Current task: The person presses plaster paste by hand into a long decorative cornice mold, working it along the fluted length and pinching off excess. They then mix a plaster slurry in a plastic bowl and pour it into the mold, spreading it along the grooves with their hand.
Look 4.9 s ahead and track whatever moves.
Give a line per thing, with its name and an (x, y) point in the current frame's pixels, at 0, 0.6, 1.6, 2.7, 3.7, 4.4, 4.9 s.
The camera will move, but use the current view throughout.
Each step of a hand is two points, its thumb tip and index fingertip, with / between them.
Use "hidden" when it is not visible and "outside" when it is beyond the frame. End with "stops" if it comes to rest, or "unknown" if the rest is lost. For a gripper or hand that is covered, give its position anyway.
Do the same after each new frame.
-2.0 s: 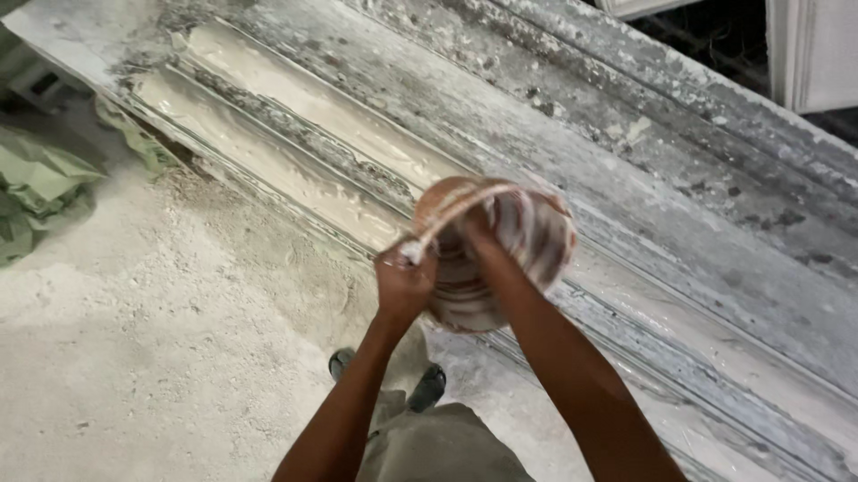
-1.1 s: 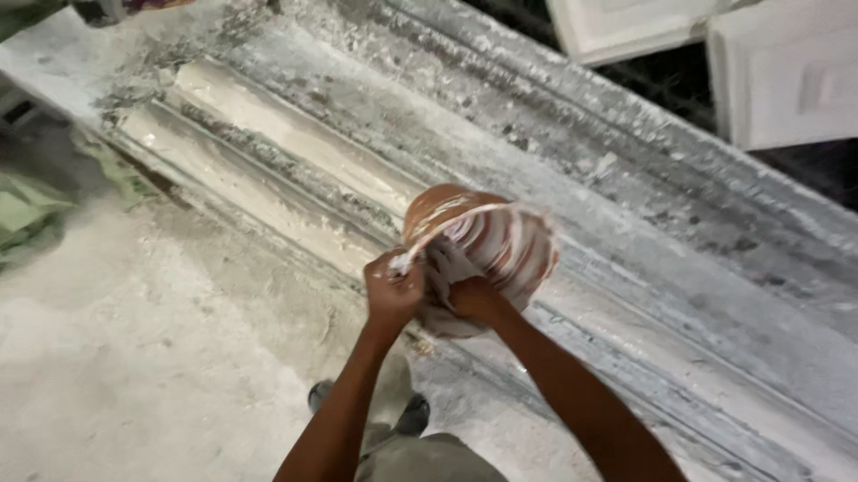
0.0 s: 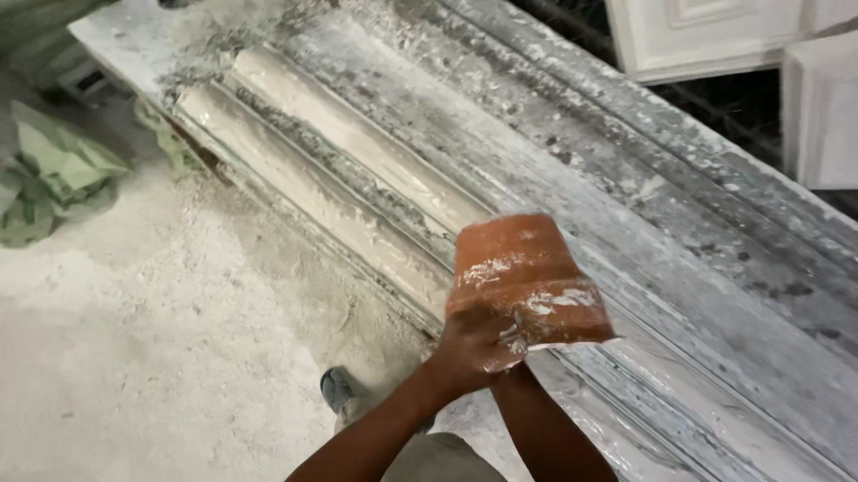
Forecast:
plaster-smeared orange bucket: (526, 284) (302, 216) outside outside outside stops
red plastic scraper: outside outside outside outside outside (290, 18) (294, 14)
left hand: (512, 355)/(518, 350) (259, 260)/(269, 275) (1, 198)/outside (81, 37)/(79, 50) (276, 4)/outside outside outside
right hand: (473, 297)/(458, 296) (474, 273)/(463, 277) (270, 109)/(265, 119) (258, 139)/(264, 143) (365, 231)/(371, 235) (351, 217)/(365, 224) (346, 186)/(349, 196)

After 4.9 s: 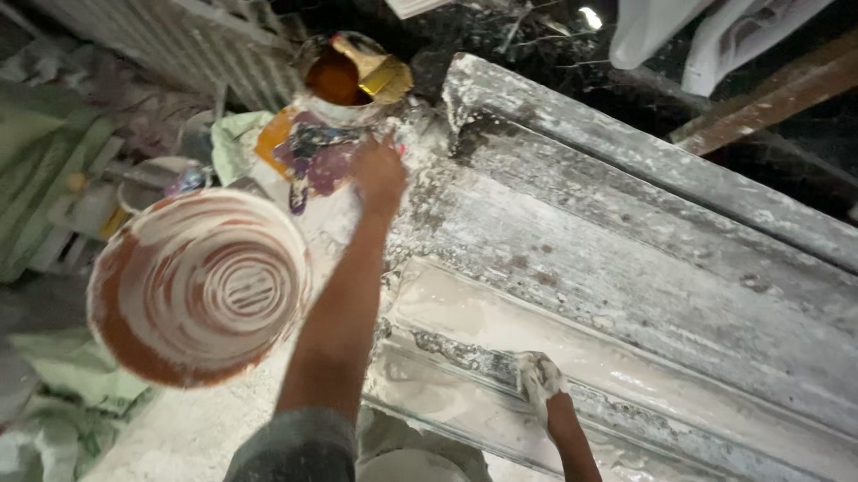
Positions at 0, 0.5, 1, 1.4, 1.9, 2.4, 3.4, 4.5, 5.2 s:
blue plastic scraper: hidden (338, 351) (322, 411) (333, 368) (372, 345) (384, 340) (386, 352) (459, 377) (580, 421)
left hand: (392, 145)/(391, 123) (334, 373)/(321, 371) (347, 439)/(343, 429) (350, 398)/(334, 388) (380, 381)/(359, 366) (387, 379)/(383, 368) (394, 386)/(381, 376) (470, 419)/(460, 406) (592, 463)/(580, 451)
right hand: (524, 367)/(520, 368) (495, 366)/(494, 363) (400, 370)/(388, 349) (384, 362)/(379, 354) (389, 345)/(397, 325) (405, 331)/(407, 304) (396, 362)/(396, 312) (468, 402)/(463, 347) (593, 451)/(593, 397)

